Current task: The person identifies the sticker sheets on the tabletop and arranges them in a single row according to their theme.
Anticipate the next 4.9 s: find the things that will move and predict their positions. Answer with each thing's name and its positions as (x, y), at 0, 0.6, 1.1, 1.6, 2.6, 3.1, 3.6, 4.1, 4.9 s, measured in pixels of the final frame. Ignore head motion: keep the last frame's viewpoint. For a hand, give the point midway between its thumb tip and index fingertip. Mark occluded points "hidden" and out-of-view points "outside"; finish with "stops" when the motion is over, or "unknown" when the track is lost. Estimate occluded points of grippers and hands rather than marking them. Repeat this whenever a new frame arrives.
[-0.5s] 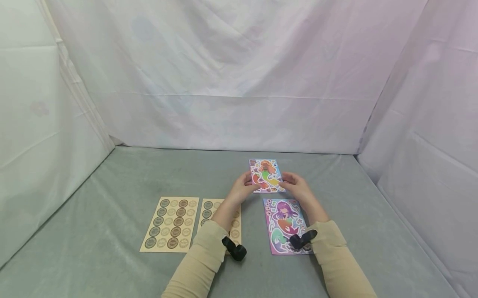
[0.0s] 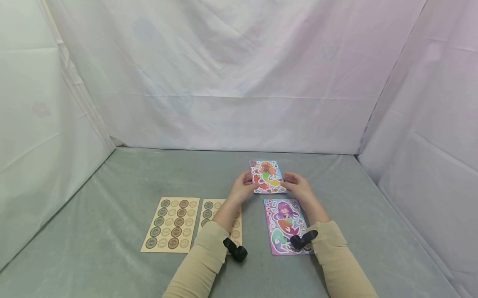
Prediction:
orange-haired mermaid sticker sheet: (267, 176) (267, 176) (266, 177) (266, 176) (267, 172) (270, 169) (272, 168) (274, 166) (279, 164)
left hand: (256, 178) (253, 177) (251, 178) (251, 177) (252, 175) (253, 173) (256, 170) (258, 168) (262, 164)
right hand: (285, 178) (285, 179) (285, 179) (285, 179) (288, 176) (290, 173) (291, 171) (292, 169) (297, 166)

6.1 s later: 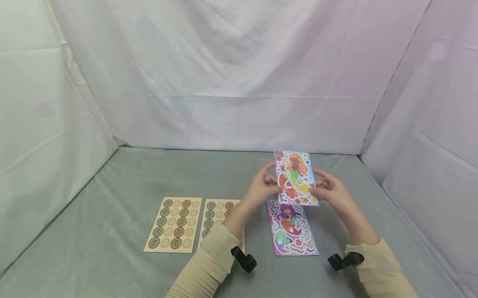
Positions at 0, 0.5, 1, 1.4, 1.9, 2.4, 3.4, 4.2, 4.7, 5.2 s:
orange-haired mermaid sticker sheet: (295, 177) (301, 183) (307, 191) (312, 194) (318, 199) (323, 203) (327, 210) (332, 215) (334, 219) (333, 222)
left hand: (280, 176) (286, 183) (292, 191) (296, 195) (302, 198) (307, 204) (311, 210) (316, 215) (317, 219) (317, 222)
right hand: (314, 179) (319, 186) (326, 194) (331, 195) (336, 195) (341, 199) (346, 205) (350, 209) (350, 212) (351, 216)

